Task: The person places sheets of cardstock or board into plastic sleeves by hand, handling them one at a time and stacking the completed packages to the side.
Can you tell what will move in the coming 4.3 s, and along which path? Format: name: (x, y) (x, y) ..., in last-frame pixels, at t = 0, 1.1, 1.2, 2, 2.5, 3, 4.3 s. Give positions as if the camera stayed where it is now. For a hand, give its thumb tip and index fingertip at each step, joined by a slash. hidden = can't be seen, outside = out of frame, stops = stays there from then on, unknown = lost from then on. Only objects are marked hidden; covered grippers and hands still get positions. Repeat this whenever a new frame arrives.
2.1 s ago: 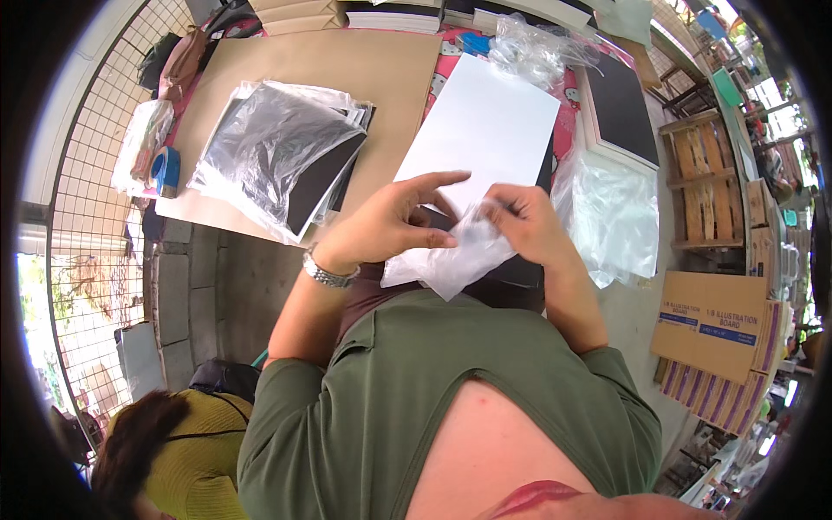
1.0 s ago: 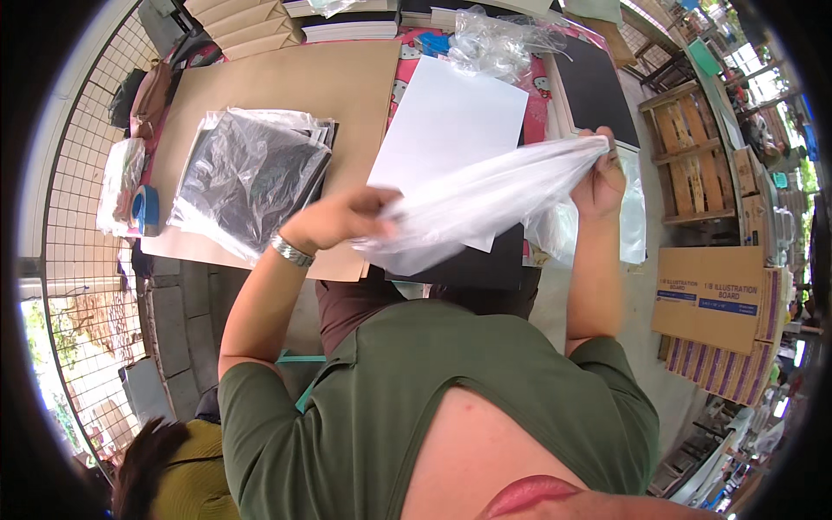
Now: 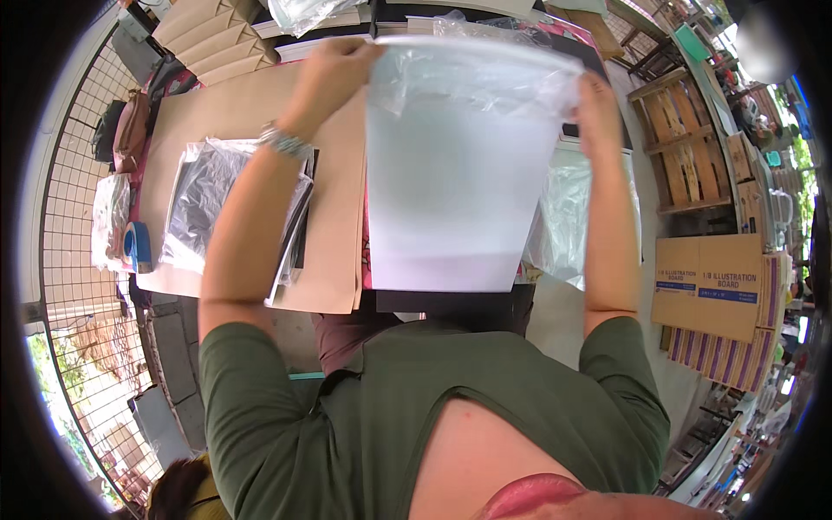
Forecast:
white-faced board: (458, 169) (463, 203) (464, 188) (446, 337) (430, 402) (250, 154) (238, 223)
clear plastic sleeve: (471, 78) (458, 205) (458, 191) (442, 350) (425, 413) (249, 158) (238, 221)
left hand: (377, 48)/(369, 60) (342, 242)/(365, 254) (337, 233)/(372, 244) (339, 254)/(345, 258) (356, 360)/(367, 335) (287, 248)/(287, 241) (382, 275)/(385, 265)
right hand: (578, 76)/(565, 81) (536, 259)/(534, 234) (535, 263)/(530, 242) (513, 281)/(507, 271) (529, 344)/(509, 338) (602, 200)/(618, 199) (592, 211)/(593, 209)

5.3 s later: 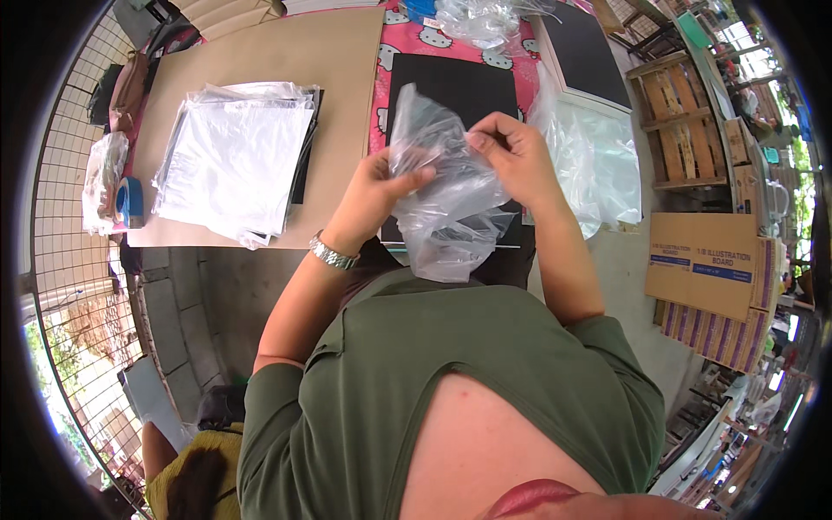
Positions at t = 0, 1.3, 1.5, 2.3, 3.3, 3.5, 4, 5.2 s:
black-faced board: (465, 110) (465, 110) (465, 110) (465, 110) (482, 63) (471, 59) (473, 57) (229, 159)
clear plastic sleeve: (445, 188) (448, 200) (445, 176) (453, 97) (519, 0) (500, 2) (478, 49) (228, 156)
left hand: (430, 173)/(432, 159) (372, 168)/(377, 153) (354, 162)/(374, 157) (383, 66)/(383, 66) outside outside (364, 126)/(371, 129) (251, 197)/(216, 210)
right hand: (470, 135)/(474, 140) (543, 147)/(528, 161) (554, 145)/(540, 145) (510, 81)/(515, 67) outside (648, 13)/(618, 6) (535, 151)/(528, 136) (593, 182)/(598, 177)

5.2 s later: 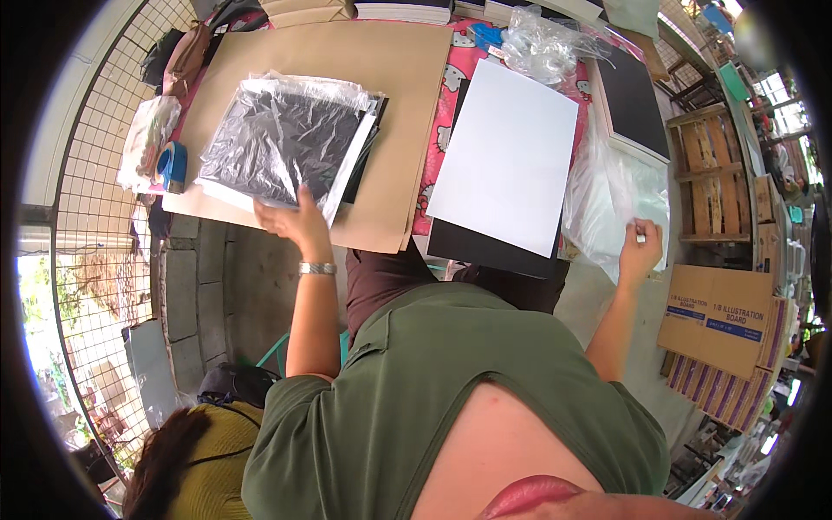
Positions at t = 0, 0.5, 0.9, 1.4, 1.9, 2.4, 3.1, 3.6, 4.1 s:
white-faced board: (506, 153) (506, 153) (506, 153) (506, 153) (506, 153) (506, 153) (506, 153) (506, 153) (538, 123)
clear plastic sleeve: (601, 208) (498, 232) (486, 207) (511, 211) (473, 216) (557, 219) (501, 176) (521, 96) (537, 59)
clear plastic sleeve: hidden hidden hidden hidden hidden hidden (488, 250) (521, 175) (524, 117)
left hand: (303, 186)/(266, 192) (492, 192)/(496, 200) (483, 172)/(475, 156) (489, 166)/(485, 150) (441, 159)/(460, 154) (466, 264)/(468, 229) (420, 142)/(447, 139) (466, 52)/(468, 59) (476, 12)/(468, 17)
right hand: (628, 225)/(633, 221) (535, 181)/(540, 185) (536, 168)/(532, 166) (529, 161)/(525, 157) (522, 234)/(510, 228) (654, 184)/(644, 172) (604, 179)/(598, 160) (588, 104)/(586, 94) (622, 80)/(612, 78)

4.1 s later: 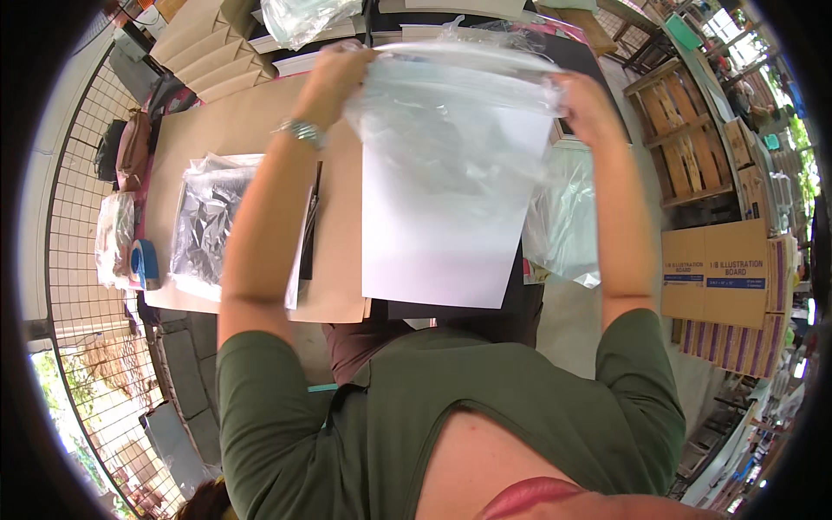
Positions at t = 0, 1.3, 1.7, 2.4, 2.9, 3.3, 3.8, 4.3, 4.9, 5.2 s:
white-faced board: (445, 195) (451, 321) (246, 203) (229, 255) stops
clear plastic sleeve: (455, 88) (449, 323) (248, 204) (229, 255) stops
clear plastic sleeve: (455, 156) hidden (378, 312) (349, 338) (420, 291) (414, 288) (428, 323) (446, 268) (451, 211) (461, 144)
left hand: (377, 54)/(371, 62) (386, 294)/(388, 283) (272, 278)/(281, 285) (315, 295)/(300, 264) (405, 265)/(391, 225) (403, 257)/(388, 225) (385, 282)/(398, 291) (357, 237)/(372, 229) (354, 192)/(381, 188) (383, 131)/(383, 134)
right hand: (557, 81)/(545, 83) (507, 265)/(511, 265) (348, 198)/(350, 183) (336, 291)/(318, 256) (445, 217)/(443, 218) (442, 206)/(441, 219) (513, 278)/(504, 284) (534, 234)/(516, 239) (546, 194)/(531, 176) (516, 132)/(520, 116)

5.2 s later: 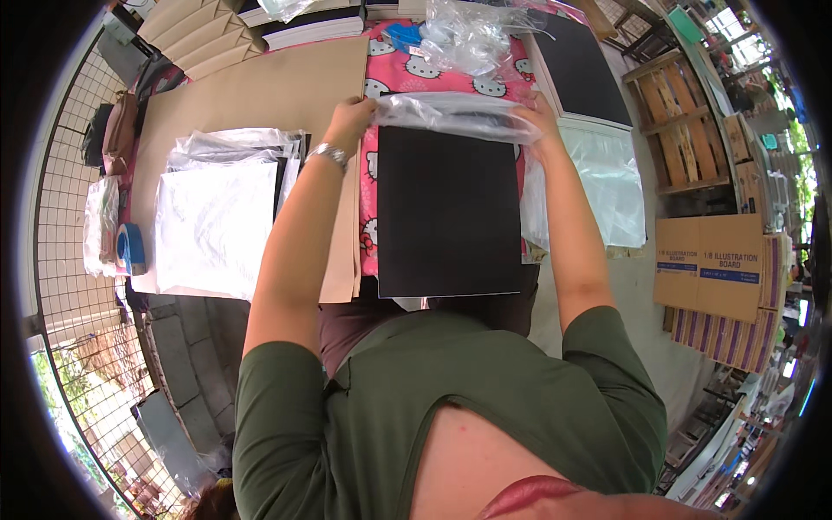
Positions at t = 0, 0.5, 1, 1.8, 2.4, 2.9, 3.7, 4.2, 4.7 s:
black-faced board: (449, 201) (447, 212) (440, 177) (440, 162) (453, 114) (419, 162) (195, 224) (221, 222) (213, 222)
clear plastic sleeve: (452, 117) (446, 114) (442, 36) (437, 65) (456, 106) (422, 165) (195, 223) (220, 225) (213, 222)
clear plastic sleeve: hidden hidden hidden hidden hidden hidden (536, 187) (543, 185) (519, 234)
left hand: (370, 104)/(370, 108) (389, 110)/(389, 113) (329, 49)/(329, 57) (203, 122)/(241, 86) (316, 216)/(328, 190) (366, 279)/(367, 261) (246, 286)/(237, 280) (248, 276)/(237, 279) (428, 289)/(409, 233)
right hand: (510, 106)/(514, 90) (511, 115)/(514, 114) (536, 25)/(530, 35) (607, 116)/(602, 95) (531, 196)/(525, 172) (507, 242)/(503, 230) (528, 184)/(535, 164) (578, 196)/(579, 192) (428, 258)/(441, 243)

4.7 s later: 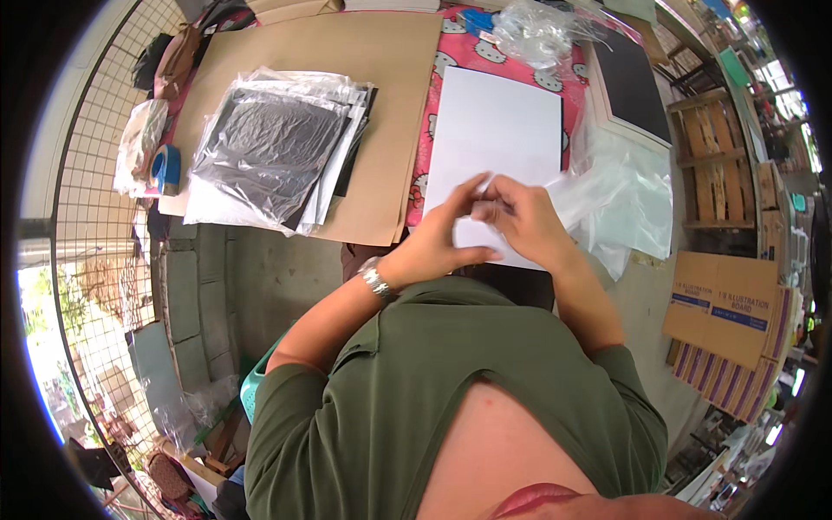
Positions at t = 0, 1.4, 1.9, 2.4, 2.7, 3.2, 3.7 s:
white-faced board: (497, 149) (497, 149) (497, 149) (497, 149) (497, 149) (507, 167) (564, 161)
clear plastic sleeve: (572, 201) (500, 246) (518, 215) (545, 180) (505, 107) (528, 87) (541, 163)
left hand: (482, 233)/(476, 178) (456, 181)/(464, 202) (427, 236)/(425, 227) (440, 184)/(455, 178) (431, 78)/(439, 78) (461, 49)/(454, 61) (409, 71)/(403, 77)
right hand: (488, 205)/(500, 198) (565, 265)/(553, 251) (604, 175)/(594, 162) (617, 127)/(610, 114) (572, 109)/(568, 95) (578, 97)/(574, 99) (693, 187)/(671, 139)

